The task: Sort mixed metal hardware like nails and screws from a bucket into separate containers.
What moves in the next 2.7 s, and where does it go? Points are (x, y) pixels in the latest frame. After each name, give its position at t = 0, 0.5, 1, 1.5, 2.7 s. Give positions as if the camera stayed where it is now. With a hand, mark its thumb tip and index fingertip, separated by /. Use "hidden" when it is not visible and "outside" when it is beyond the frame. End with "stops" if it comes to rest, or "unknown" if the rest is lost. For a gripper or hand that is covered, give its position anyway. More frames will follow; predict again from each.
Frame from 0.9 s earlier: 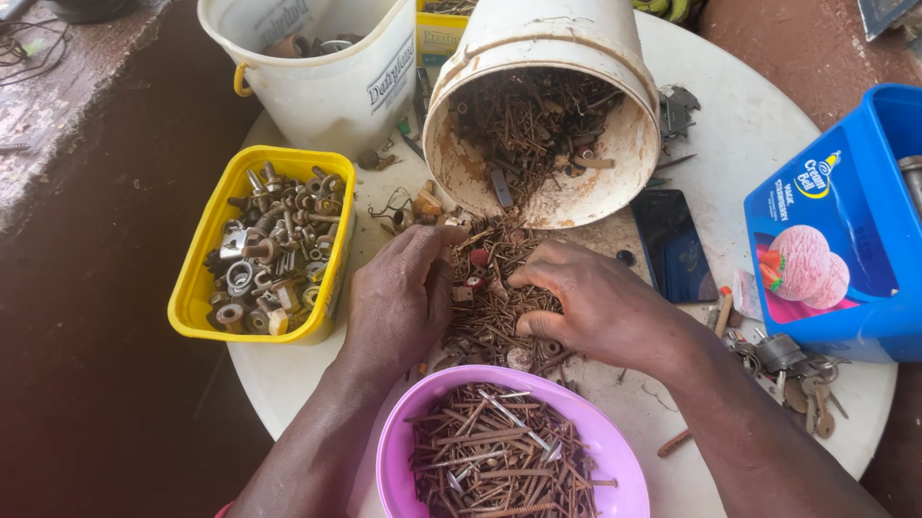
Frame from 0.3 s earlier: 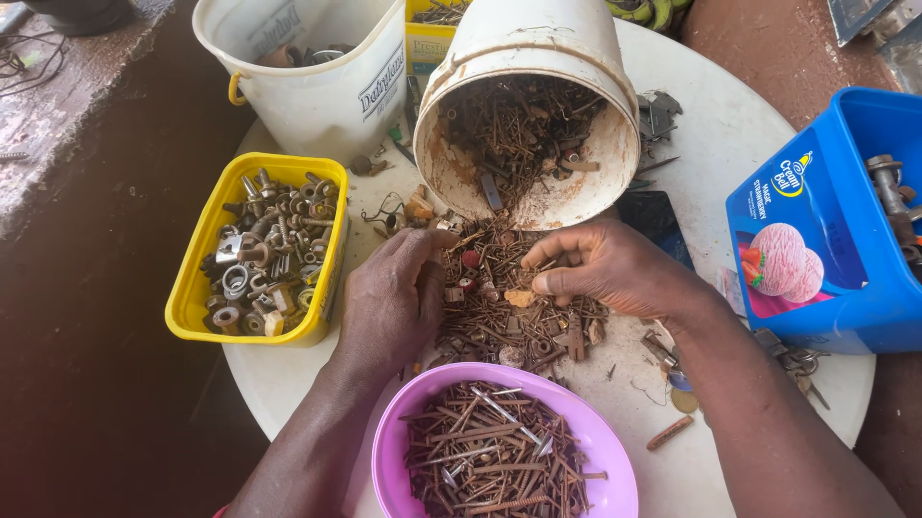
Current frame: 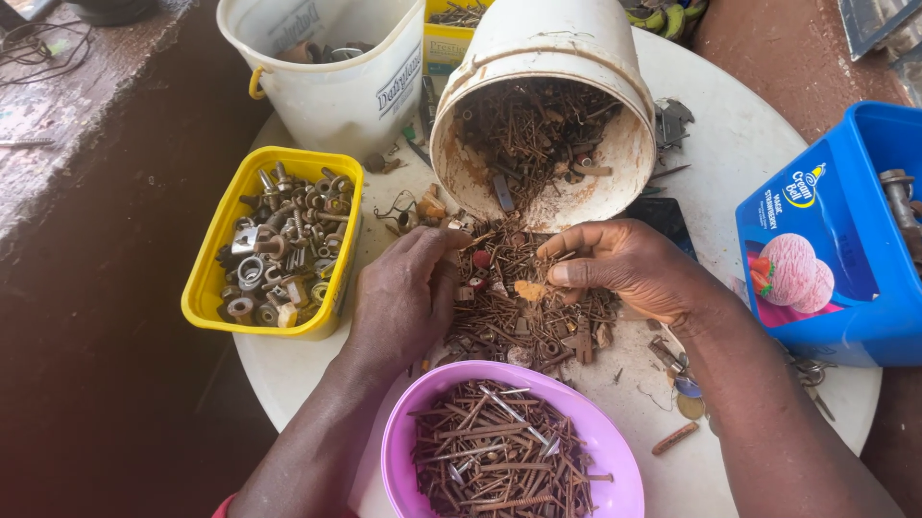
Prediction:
small bunch of rusty nails: (556, 262) (543, 258) (541, 298) hidden hidden
thin rusty nail: hidden (493, 284) (465, 244) (467, 243) (473, 240)
left hand: (455, 255)/(473, 241) (504, 292)/(496, 284) (456, 253)/(454, 248) (455, 253)/(455, 246) (457, 251)/(458, 241)
right hand: (556, 280)/(543, 259) (545, 262)/(533, 243) (553, 302)/(532, 288) (568, 268)/(542, 261) (505, 278)/(504, 280)

